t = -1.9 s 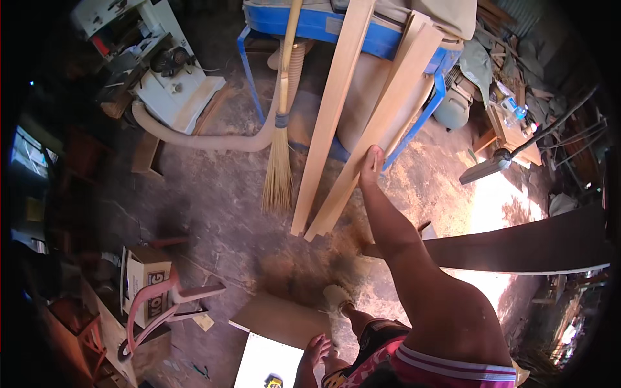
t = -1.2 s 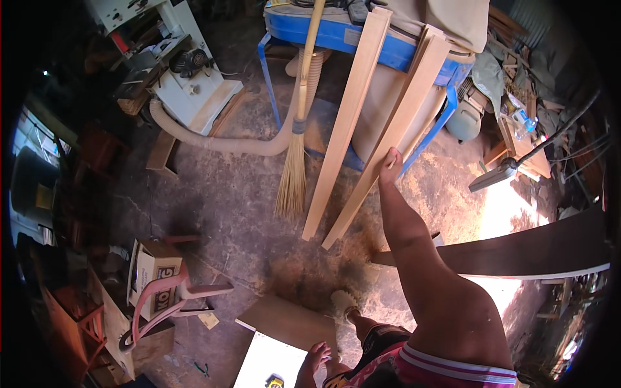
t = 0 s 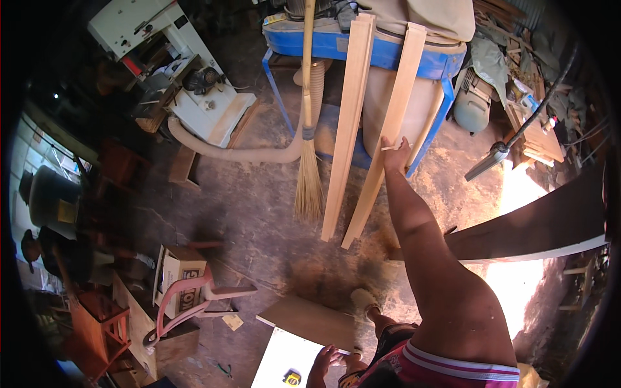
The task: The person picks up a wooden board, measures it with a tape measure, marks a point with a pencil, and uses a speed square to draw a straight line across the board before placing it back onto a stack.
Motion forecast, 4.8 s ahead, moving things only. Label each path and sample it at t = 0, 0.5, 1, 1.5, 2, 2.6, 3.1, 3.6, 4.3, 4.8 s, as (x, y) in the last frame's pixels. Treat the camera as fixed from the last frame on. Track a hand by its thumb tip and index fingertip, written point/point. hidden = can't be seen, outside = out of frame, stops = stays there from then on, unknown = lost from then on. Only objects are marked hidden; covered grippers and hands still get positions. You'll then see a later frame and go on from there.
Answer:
light wooden board: (388, 144) (392, 130) (362, 162) (344, 147) (343, 138) (350, 132) (344, 144) stops
pale wooden pencil: (389, 148) (398, 106) (384, 145) (358, 123) (352, 110) (361, 109) hidden hidden hidden hidden
left hand: (332, 347)/(333, 346) (315, 359)/(314, 356) (317, 362)/(313, 358) (321, 381)/(316, 377) (319, 369)/(315, 365) (319, 364)/(314, 361) (306, 363)/(309, 358) unknown
right hand: (384, 139)/(405, 139) (394, 104)/(414, 102) (356, 127)/(364, 120) (336, 107)/(342, 105) (340, 102)/(355, 99) (356, 101)/(364, 98) (337, 270)/(339, 269) (329, 315)/(333, 308) unknown

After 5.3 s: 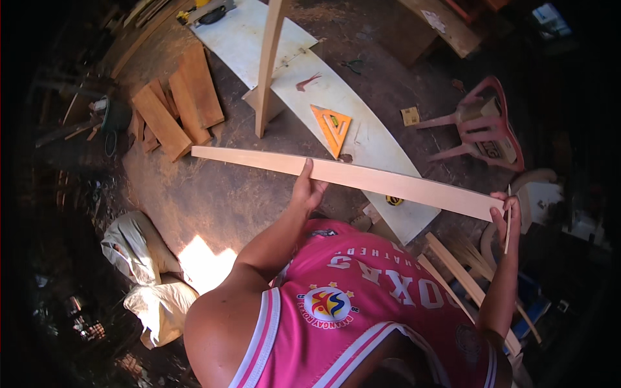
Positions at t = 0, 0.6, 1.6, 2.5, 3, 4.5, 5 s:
light wooden board: (344, 175) (193, 147) (196, 120) (229, 131) (232, 135) (225, 131) (214, 123)
orange speed square: (332, 127) (332, 127) (344, 130) (140, 144) (138, 150) (129, 148) (118, 140)
pale wooden pencil: (507, 221) (391, 219) hidden (188, 114) (175, 136) (169, 131) (154, 114)
left hand: (306, 159)/(316, 161) (60, 129)/(106, 76) (200, 113)/(204, 104) (170, 159)/(176, 113) (169, 137)/(162, 123) (162, 128)/(153, 116) (147, 118)/(142, 110)
right hand: (491, 211)/(505, 208) (381, 216)/(383, 216) (357, 134)/(364, 135) (154, 117)/(154, 88) (142, 132)/(145, 95) (133, 123)/(134, 94) (123, 115)/(125, 85)

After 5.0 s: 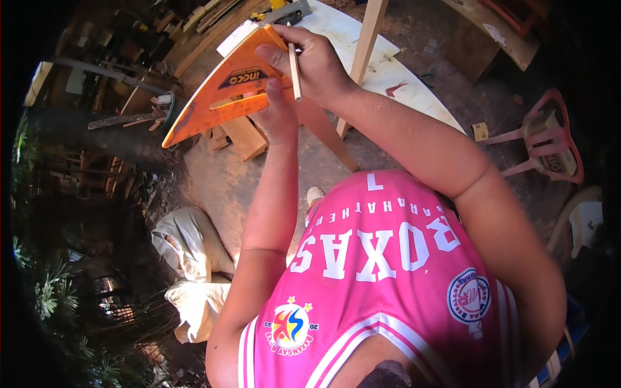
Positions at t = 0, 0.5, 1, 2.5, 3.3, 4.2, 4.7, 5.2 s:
light wooden board: (310, 116) (310, 114) (310, 124) (452, 90) (439, 158) (422, 156) stops
orange speed square: (238, 87) (234, 86) (238, 83) (430, 116) (430, 116) (410, 122) (390, 119) (400, 118)
pale wooden pencil: (294, 68) (268, 42) (295, 61) (456, 165) (499, 222) (481, 190) hidden hidden
right hand: (257, 57)/(259, 32) (247, 58)/(232, 45) (264, 66)/(259, 37) (450, 145)/(450, 143) (494, 205)/(499, 211) (476, 182)/(486, 179) (468, 182)/(478, 178) (465, 215)/(473, 213)

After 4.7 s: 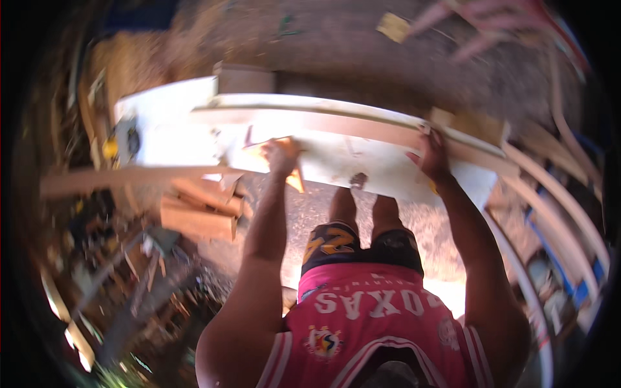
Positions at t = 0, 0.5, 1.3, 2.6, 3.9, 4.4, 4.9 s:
yellow tape measure: (434, 186) (434, 183) (428, 197) (361, 126) (370, 122) (469, 156) (519, 176)
pale wooden pencil: hidden hidden (436, 204) (368, 121) (382, 133) (475, 171) (520, 188)
left hand: (301, 146)/(274, 140) (347, 178)/(346, 161) (228, 135)/(233, 138) (225, 111)/(221, 114) (196, 114)/(189, 117) (297, 118)/(293, 100) (471, 160)/(481, 150)
right hand: (413, 156)/(423, 142) (431, 190)/(441, 181) (424, 205)/(420, 188) (354, 127)/(355, 121) (369, 130)/(367, 119) (465, 163)/(464, 150) (514, 181)/(514, 170)

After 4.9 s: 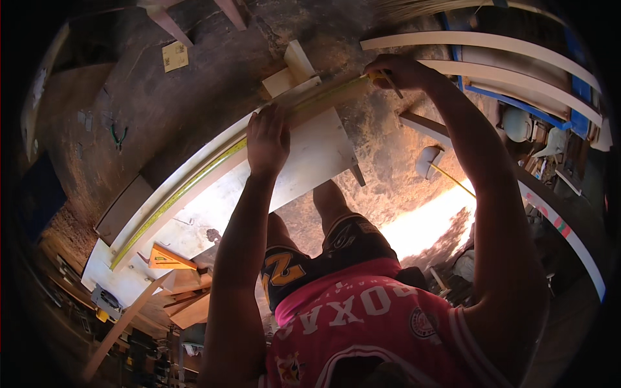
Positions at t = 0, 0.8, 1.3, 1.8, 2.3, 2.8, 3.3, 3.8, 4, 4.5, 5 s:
yellow tape measure: (376, 75) (377, 71) (362, 70) (379, 65) (371, 70) stops
pale wooden pencil: (392, 84) (396, 80) (388, 67) (387, 70) (386, 73) (389, 76) (390, 134) (378, 120) stops
left hand: (283, 127)/(282, 108) (307, 105)/(311, 92) (308, 103)/(311, 94) (329, 94)/(328, 90) (332, 81)/(332, 79) (342, 78)/(342, 74) stops
right hand: (376, 85)/(365, 72) (376, 79)/(364, 68) (363, 76)/(355, 66) (378, 64)/(375, 51) (368, 74)/(369, 53) (374, 70)/(378, 51) (368, 105)/(370, 92) (356, 95)/(361, 86) stops

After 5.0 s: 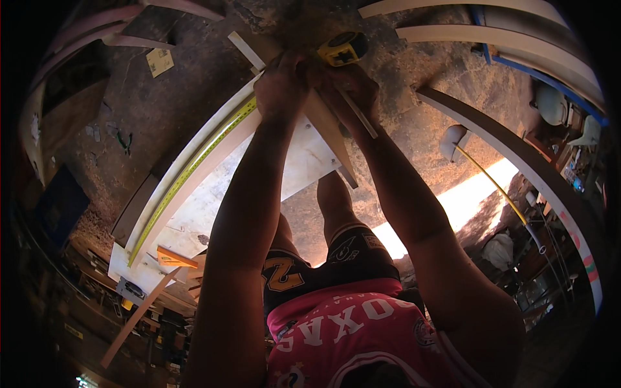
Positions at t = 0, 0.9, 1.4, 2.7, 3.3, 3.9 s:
yellow tape measure: (342, 49) (341, 50) (342, 50) (333, 47) (238, 233) (193, 249)
pale wooden pencil: (356, 111) (355, 110) (357, 111) (353, 43) (264, 211) (220, 240)
left hand: (306, 64)/(302, 59) (306, 65)/(304, 61) (303, 63)/(302, 61) (300, 64)/(297, 60) (198, 242)/(193, 241) (185, 251)/(168, 251)
right hand: (323, 83)/(328, 73) (323, 83)/(328, 72) (322, 83)/(328, 72) (332, 59)/(325, 31) (253, 232)/(248, 209) (213, 237)/(199, 222)

